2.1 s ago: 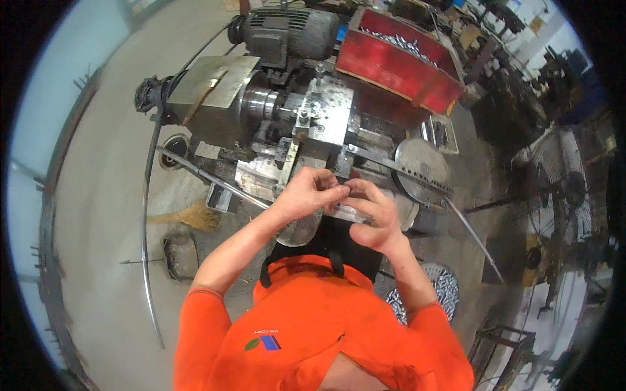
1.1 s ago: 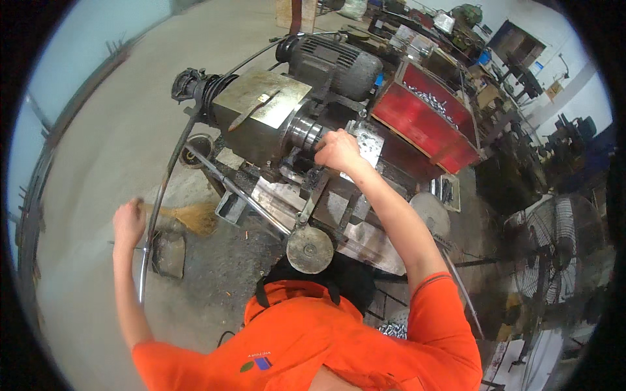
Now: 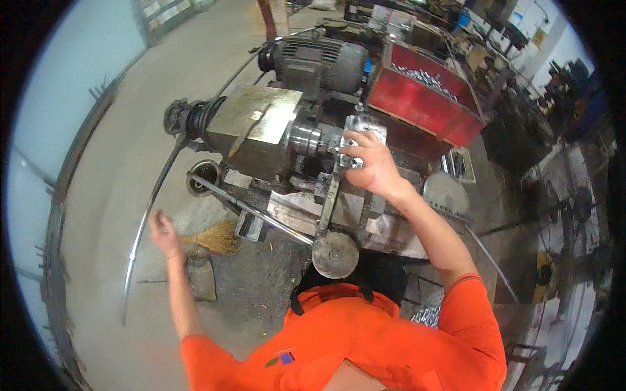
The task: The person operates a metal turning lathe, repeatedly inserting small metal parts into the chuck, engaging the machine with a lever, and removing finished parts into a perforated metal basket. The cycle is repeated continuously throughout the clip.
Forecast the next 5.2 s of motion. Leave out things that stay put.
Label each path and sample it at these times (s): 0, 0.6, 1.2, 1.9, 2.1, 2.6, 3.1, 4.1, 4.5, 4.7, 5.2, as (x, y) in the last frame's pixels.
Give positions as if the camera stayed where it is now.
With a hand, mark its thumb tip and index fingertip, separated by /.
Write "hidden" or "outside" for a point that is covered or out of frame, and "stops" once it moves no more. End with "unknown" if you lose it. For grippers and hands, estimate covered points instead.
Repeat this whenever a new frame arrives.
long curved steel chuck lever: (146, 215) (146, 215) (146, 215) (146, 215) (146, 215) (146, 215) (146, 215) (162, 214) (180, 213) (179, 207) (187, 212)
steel feed lever with large disc: (492, 261) (495, 262) (450, 279) (450, 276) (470, 264) (494, 267) stops
small shiny metal part: (333, 146) (333, 146) (333, 146) (333, 146) (333, 146) (333, 146) (333, 146) (310, 144) (354, 141) (421, 69) hidden
left hand: (167, 218)/(163, 212) (227, 228)/(223, 218) (219, 187)/(219, 187) (214, 188)/(216, 194) (219, 186)/(221, 191) (235, 219)/(225, 220) (246, 233)/(235, 225) (157, 232)/(161, 248) (187, 246)/(177, 251) (187, 237)/(176, 239) (272, 200)/(268, 201)
right hand: (354, 172)/(344, 152) (478, 254)/(484, 238) (441, 320)/(442, 314) (440, 317)/(441, 310) (476, 294)/(482, 287) (455, 283)/(471, 269) (436, 267)/(438, 255) (317, 160)/(315, 150) (362, 143)/(367, 139) (416, 111)/(414, 86) (465, 240)/(466, 226)

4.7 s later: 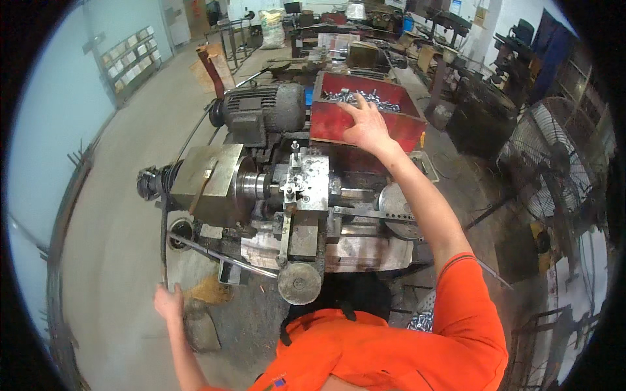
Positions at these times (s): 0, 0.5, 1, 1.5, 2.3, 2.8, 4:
long curved steel chuck lever: (163, 259) (166, 261) (166, 261) (166, 261) (166, 261) (166, 261) (135, 270)
small shiny metal part: hidden hidden (430, 315) (430, 309) (324, 244) (303, 214) (298, 177)
left hand: (175, 285)/(165, 288) (241, 243)/(239, 245) (239, 239)/(240, 238) (243, 245)/(243, 242) (319, 247)/(319, 256) (245, 237)/(247, 239) (131, 288)/(129, 284)
right hand: (348, 134)/(342, 111) (436, 242)/(434, 228) (431, 318)/(433, 315) (432, 309)/(437, 309) (331, 272)/(321, 260) (301, 237)/(292, 225) (287, 199)/(280, 191)

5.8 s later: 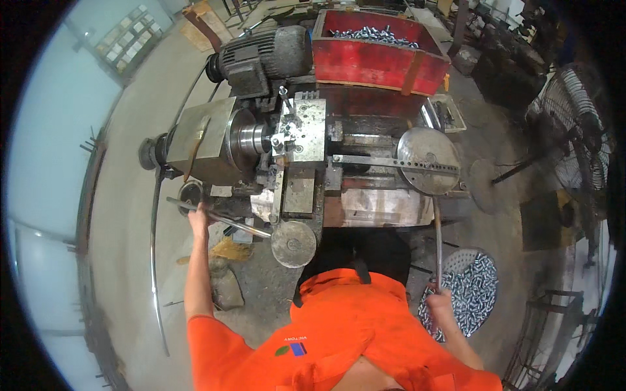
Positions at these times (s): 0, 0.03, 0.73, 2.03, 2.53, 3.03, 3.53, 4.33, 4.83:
long curved steel chuck lever: (153, 237) (153, 237) (153, 237) (161, 249) (172, 244) (170, 219) (157, 224) (162, 215) (169, 265)
steel feed lever with large disc: (439, 244) (441, 244) (502, 215) (503, 225) stops
small shiny metal part: hidden hidden (273, 141) (287, 131) (308, 134) hidden hidden hidden hidden
small shiny metal part: hidden hidden hidden hidden hidden hidden hidden (457, 268) (353, 228)
left hand: (203, 203)/(203, 204) (203, 203)/(203, 205) (231, 229)/(222, 227) (162, 258)/(163, 266) (188, 267)/(179, 272) (180, 244)/(179, 244) (170, 239)/(167, 241) (173, 244)/(165, 235) (324, 244)/(324, 223)
right hand: (432, 299)/(430, 287) (437, 296)/(436, 284) (502, 223)/(515, 205) (267, 148)/(268, 144) (288, 137)/(292, 127) (419, 137)/(411, 112) (458, 272)/(460, 270) (450, 271)/(453, 266) (367, 268)/(350, 248)

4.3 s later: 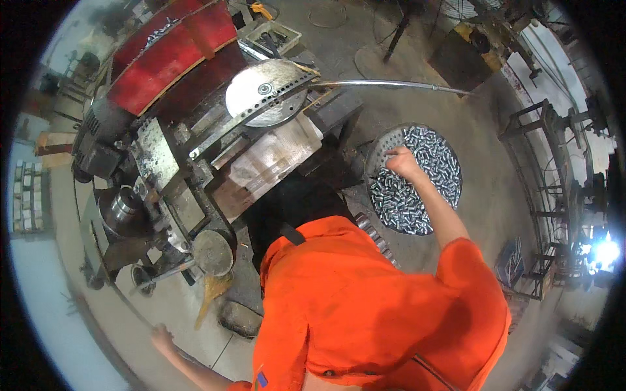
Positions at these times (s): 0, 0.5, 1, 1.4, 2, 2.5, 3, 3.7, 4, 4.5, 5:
long curved steel chuck lever: (137, 315) (165, 348) (165, 348) (165, 348) (170, 350) (143, 346) (139, 336) stops
steel cross-slide lever with small disc: (162, 277) (162, 277) (162, 277) (162, 277) (162, 277) (162, 277) (162, 277) (169, 275) (170, 278) (171, 275) (175, 280)
steel feed lever with large disc: (393, 84) (393, 84) (393, 84) (393, 84) (393, 84) (393, 84) (393, 84) (394, 87) (371, 126) (348, 148) (370, 103)
steel tool block and carriage: (155, 156) (155, 156) (155, 156) (155, 156) (155, 156) (155, 156) (155, 156) (190, 140) (175, 152) (175, 150) (177, 155)
small shiny metal part: (388, 154) (225, 222) (204, 232) (171, 233) (137, 194) (141, 186) (136, 196) stops
left hand: (163, 328)/(153, 328) (214, 243)/(201, 226) (204, 229)/(204, 224) (173, 250)/(169, 240) (193, 350)/(193, 354) (168, 364)/(166, 364) (190, 287)/(187, 287) (153, 289)/(158, 289) (149, 280)/(147, 282) (148, 277)/(151, 281) (150, 279)/(155, 282)
right hand: (383, 162)/(383, 156) (268, 233)/(237, 228) (234, 234)/(213, 236) (191, 228)/(178, 231) (145, 196)/(143, 194) (147, 191)/(148, 190) (170, 178)/(153, 177) (416, 99)/(417, 86) (408, 156)/(409, 148) (385, 194)/(376, 188) (413, 119)/(412, 103)

